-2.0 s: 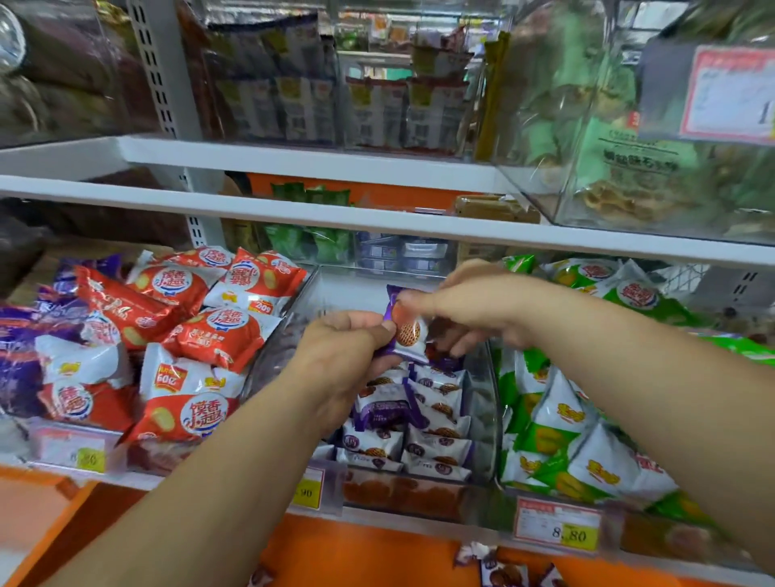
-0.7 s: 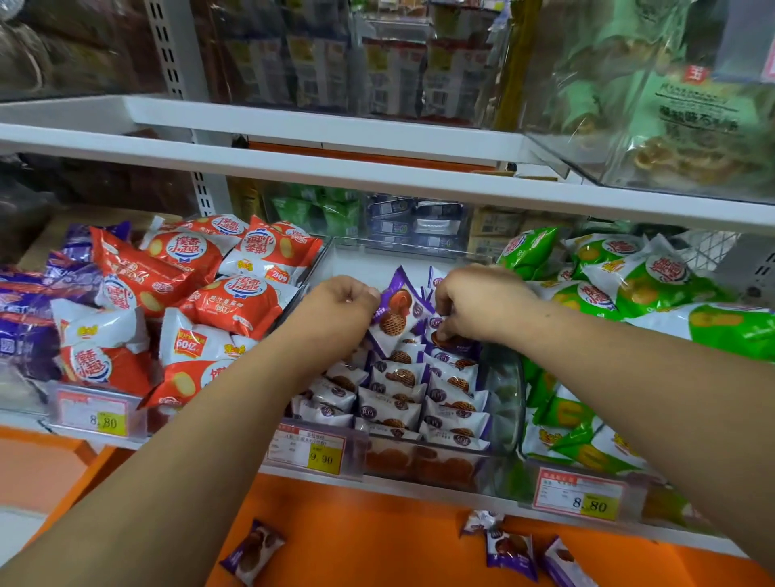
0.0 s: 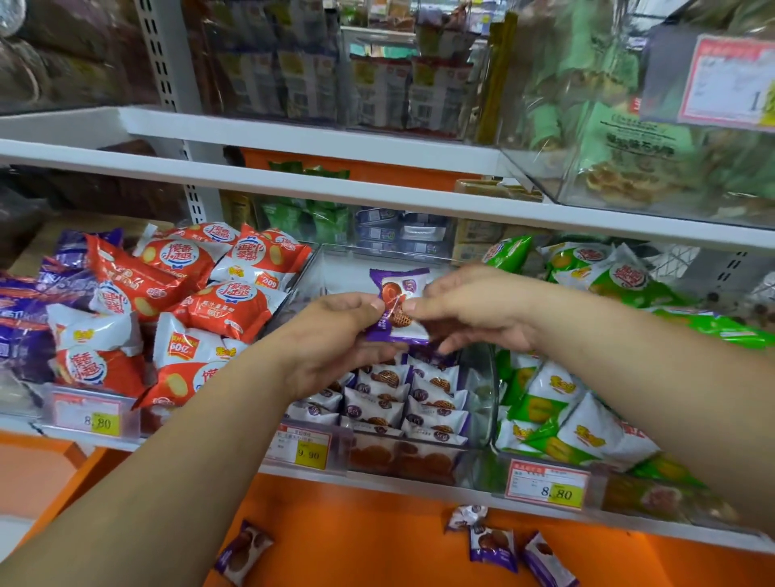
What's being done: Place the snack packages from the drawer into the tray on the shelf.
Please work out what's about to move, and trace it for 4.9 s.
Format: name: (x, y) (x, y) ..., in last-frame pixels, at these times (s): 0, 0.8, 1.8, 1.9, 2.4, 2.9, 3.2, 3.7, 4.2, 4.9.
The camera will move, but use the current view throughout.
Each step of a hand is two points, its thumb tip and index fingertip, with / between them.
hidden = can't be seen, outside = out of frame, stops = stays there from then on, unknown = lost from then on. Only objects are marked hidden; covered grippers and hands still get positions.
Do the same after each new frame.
purple and white snack packet: (398, 305) (438, 354) (440, 347) stops
purple and white snack packet: hidden hidden hidden hidden hidden hidden hidden outside outside (442, 578)
left hand: (383, 304)/(402, 312) (379, 343)/(384, 338) (317, 577)/outside outside/(323, 583) outside/(272, 536) outside/(350, 582) outside/(365, 579) outside/(437, 584) outside outside
right hand: (402, 317)/(416, 322) (447, 336)/(434, 330) outside outside (454, 522)/(461, 511) outside outside/(560, 577) outside outside outside

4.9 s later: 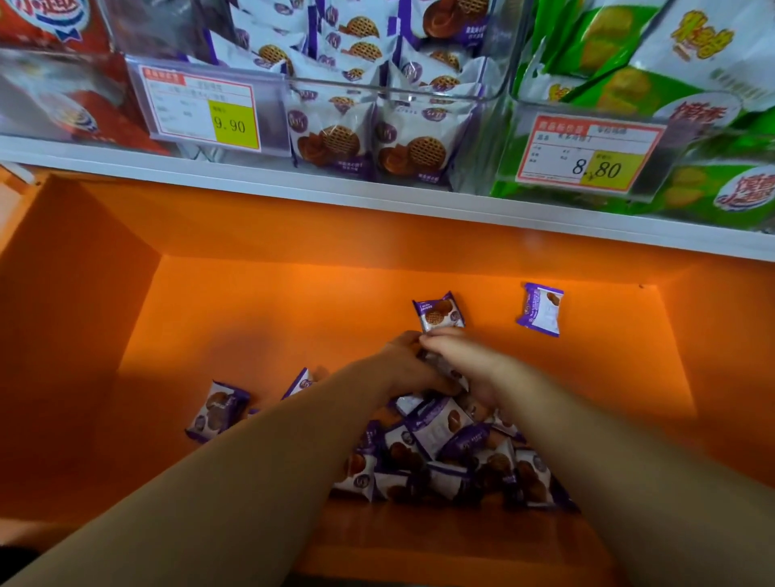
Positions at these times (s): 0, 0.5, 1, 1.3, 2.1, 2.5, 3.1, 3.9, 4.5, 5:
bunch of purple and white snack packets: (436, 378) (378, 329) outside outside outside hidden hidden hidden hidden hidden
purple and white snack packet: hidden (408, 394) (358, 321) stops
purple and white snack packet: hidden hidden hidden hidden hidden outside outside (326, 34) outside outside
left hand: (458, 390)/(431, 340) (398, 341)/(384, 283) (93, 53)/outside outside outside outside outside (327, 76)/(337, 25) outside outside
right hand: (422, 338)/(420, 338) (390, 277)/(368, 271) unknown

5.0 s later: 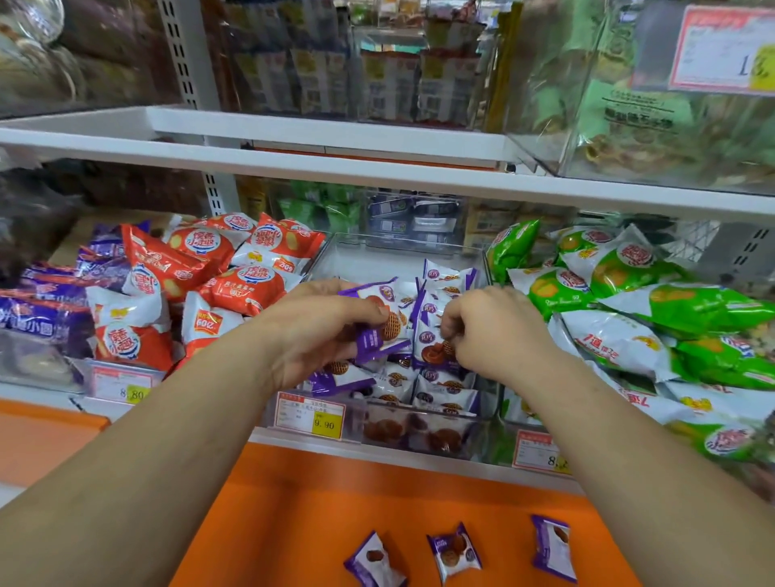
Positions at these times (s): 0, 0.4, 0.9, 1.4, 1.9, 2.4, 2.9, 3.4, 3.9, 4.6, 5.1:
purple and white snack packet: (384, 320) (419, 300) (439, 356) (441, 356) (449, 365) (449, 365) hidden hidden hidden hidden hidden
purple and white snack packet: hidden hidden (377, 344) (388, 320) (438, 298) (462, 313) (435, 372) (437, 385) (441, 391) (445, 396) hidden
purple and white snack packet: hidden hidden hidden hidden hidden (390, 336) (386, 321) (387, 335) (383, 327) (438, 347) (435, 377)
left hand: (387, 318)/(381, 302) (401, 302)/(395, 289) (354, 356)/(348, 355) (371, 308)/(379, 310) (398, 314)/(404, 312) (398, 355)/(371, 345) (386, 329)/(355, 320) (382, 316)/(383, 321) (377, 349)/(380, 290) (391, 371)/(416, 342) (395, 381)/(414, 364)
right hand: (460, 335)/(443, 334) (417, 322)/(422, 291) (449, 362)/(443, 334) (446, 362)/(433, 316) (432, 309)/(432, 293) (448, 300)/(456, 307) (444, 373)/(449, 359) (434, 376)/(439, 350) (436, 367)/(438, 351) (445, 353)/(440, 336) (438, 371)/(456, 364)

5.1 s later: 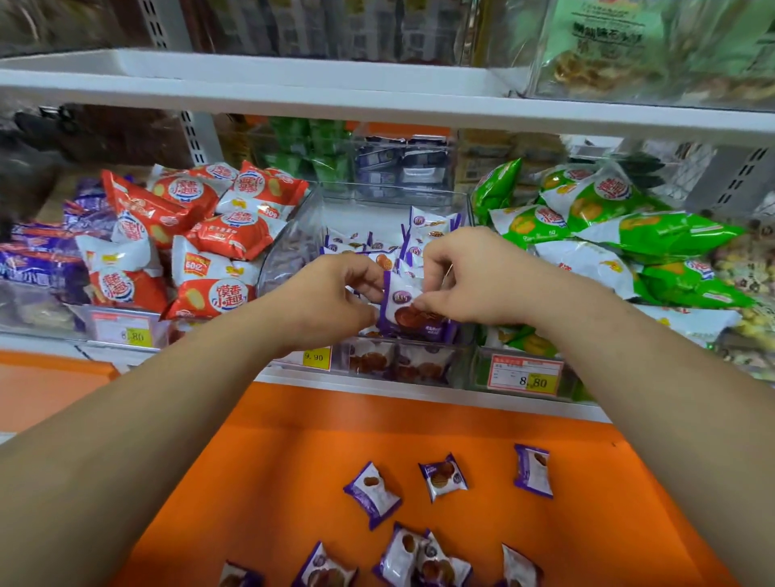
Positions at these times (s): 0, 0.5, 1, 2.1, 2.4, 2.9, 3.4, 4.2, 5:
purple and white snack packet: (415, 310) (428, 329) stops
bunch of purple and white snack packets: hidden hidden outside outside (418, 579) (398, 579) (417, 562) (374, 519) (311, 233)
left hand: (378, 314)/(395, 297) (399, 310)/(403, 306) (365, 362)/(358, 375) (386, 551)/(368, 550) (404, 531)/(373, 521) (324, 537)/(301, 552) (440, 580)/(397, 514) (400, 541)/(382, 454) (359, 264)/(347, 198)
right hand: (418, 304)/(434, 295) (429, 319)/(428, 308) (425, 353)/(449, 363) (435, 531)/(464, 547) (417, 517)/(440, 525) (398, 506)/(428, 495) (399, 495)/(411, 524) (360, 446)/(372, 461) (317, 161)/(321, 214)

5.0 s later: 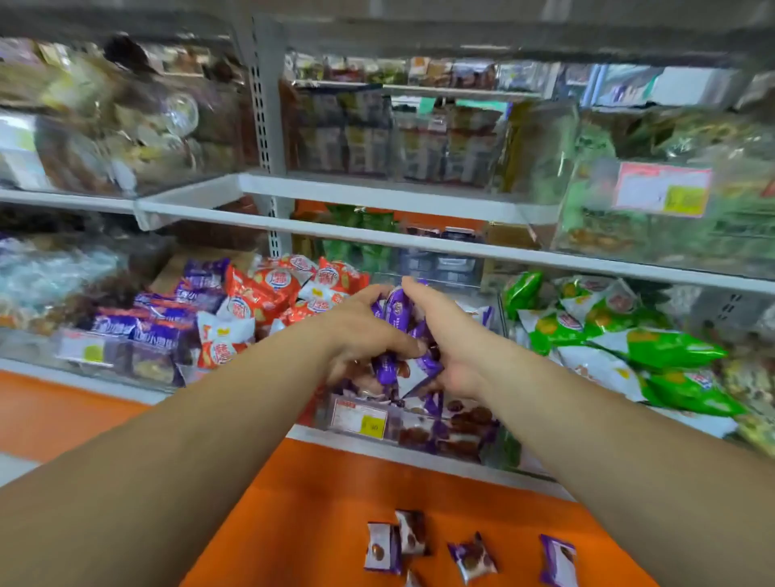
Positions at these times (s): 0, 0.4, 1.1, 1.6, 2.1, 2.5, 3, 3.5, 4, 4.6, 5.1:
bunch of purple and white snack packets: (406, 345) (394, 364) hidden hidden hidden hidden hidden hidden hidden hidden hidden
purple and white snack packet: hidden hidden (414, 339) (422, 295) (415, 298) (434, 291) (422, 288) (419, 294) (435, 287) (463, 288) (449, 292)
purple and white snack packet: hidden hidden hidden hidden (392, 341) (400, 338) (412, 297) (397, 288) (410, 284) (398, 287) (418, 293)
left hand: (424, 358)/(415, 306) (402, 366)/(386, 329) (399, 366)/(408, 335) (441, 317)/(428, 294) (416, 304)/(418, 289) (389, 349)/(412, 322) (416, 310)/(400, 295) (397, 282)/(391, 276) (409, 292)/(394, 298) (395, 290)/(391, 280) (433, 302)/(416, 290)
right hand: (396, 279)/(389, 311) (420, 305)/(417, 310) (426, 363)/(425, 341) (419, 300)/(430, 297) (423, 310)/(420, 294) (435, 306)/(442, 300) (429, 293)/(429, 288) (421, 294)/(419, 288) (438, 288)/(438, 287) (459, 291)/(453, 274) (444, 300)/(445, 286)

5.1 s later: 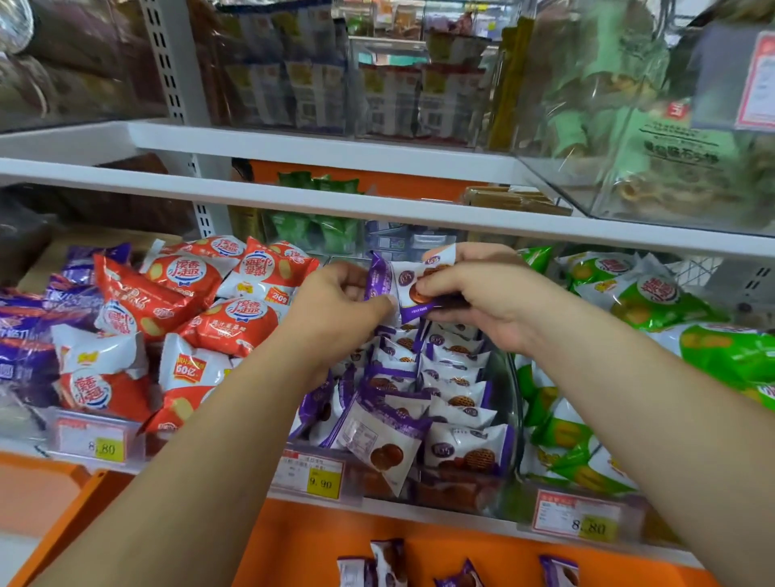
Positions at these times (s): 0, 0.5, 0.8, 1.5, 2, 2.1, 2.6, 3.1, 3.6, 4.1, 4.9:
purple and white snack packet: (426, 282) (431, 273) (430, 267) (390, 269) (395, 292) (394, 296) (408, 311) (407, 317) (401, 325) stops
purple and white snack packet: (381, 288) (385, 286) (392, 287) (344, 290) hidden hidden hidden hidden hidden hidden hidden
purple and white snack packet: (380, 439) (380, 439) (380, 439) (380, 439) (380, 439) (380, 439) (380, 439) (380, 439) (380, 439) (379, 440) (436, 311)
left hand: (404, 298)/(381, 281) (401, 306)/(369, 292) (418, 311)/(369, 256) (339, 306)/(342, 256) (377, 294)/(384, 270) (376, 296)/(386, 278) (396, 307)/(407, 293) (399, 309)/(402, 300) (378, 334)/(371, 335) (400, 429)/(383, 399) (388, 409)/(394, 377)
right hand: (420, 295)/(422, 274) (426, 288)/(433, 270) (421, 288)/(433, 259) (394, 278)/(396, 272) (408, 292)/(405, 283) (412, 293)/(406, 284) (428, 290)/(410, 292) (418, 300)/(415, 298) (390, 318)/(401, 320) (410, 368)/(403, 381) (432, 322)/(433, 293)

